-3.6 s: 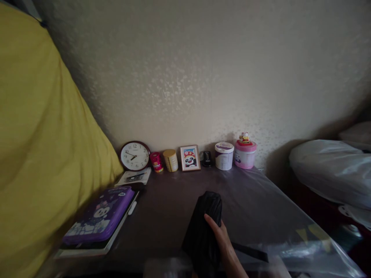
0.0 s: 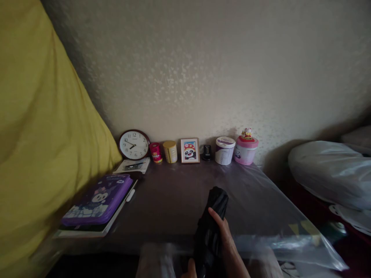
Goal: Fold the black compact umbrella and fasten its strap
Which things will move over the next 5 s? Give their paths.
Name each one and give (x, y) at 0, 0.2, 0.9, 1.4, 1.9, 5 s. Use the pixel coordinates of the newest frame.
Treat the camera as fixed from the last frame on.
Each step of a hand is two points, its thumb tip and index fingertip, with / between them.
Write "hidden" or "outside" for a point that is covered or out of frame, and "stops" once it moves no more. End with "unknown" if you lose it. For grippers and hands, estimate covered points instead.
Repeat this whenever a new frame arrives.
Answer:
black compact umbrella: (210, 232) (210, 231) (211, 228) (209, 224) (205, 222) (199, 239)

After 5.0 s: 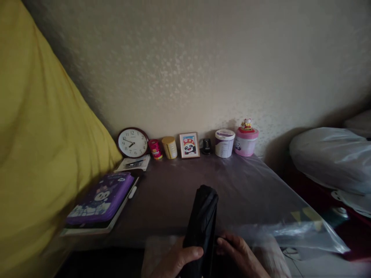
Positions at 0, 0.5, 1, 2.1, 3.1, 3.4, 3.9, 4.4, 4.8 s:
black compact umbrella: (200, 231) (201, 236) (203, 235) (203, 238) (202, 246) (202, 247) (202, 248) (200, 244) (209, 239)
left hand: (200, 247)/(204, 245) (202, 250)/(204, 243) (207, 248)/(211, 241) (206, 264)/(203, 251) (211, 259)/(208, 239) (209, 261)/(205, 238) (208, 265)/(206, 240) (207, 260)/(203, 239) (218, 269)/(210, 238)
right hand: (218, 239)/(221, 252) (219, 240)/(223, 247) (226, 249)/(225, 238) (227, 250)/(222, 244) (217, 249)/(213, 251) (214, 252)/(209, 253) (207, 247)/(204, 243) (207, 240)/(206, 241) (209, 218)/(210, 213)

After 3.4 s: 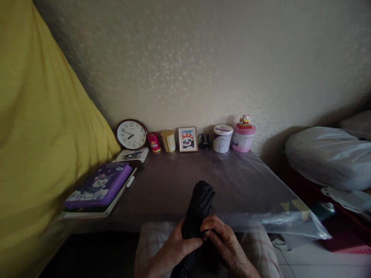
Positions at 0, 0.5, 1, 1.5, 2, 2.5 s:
black compact umbrella: (195, 229) (195, 229) (194, 227) (202, 222) (201, 225) (193, 211)
left hand: (201, 240)/(199, 222) (200, 244)/(199, 223) (199, 239)/(197, 222) (209, 247)/(204, 222) (197, 260)/(187, 227) (195, 234)/(181, 221)
right hand: (206, 232)/(202, 234) (200, 228)/(197, 226) (200, 223)/(200, 225) (204, 204)/(205, 201) (218, 182)/(216, 183) unknown

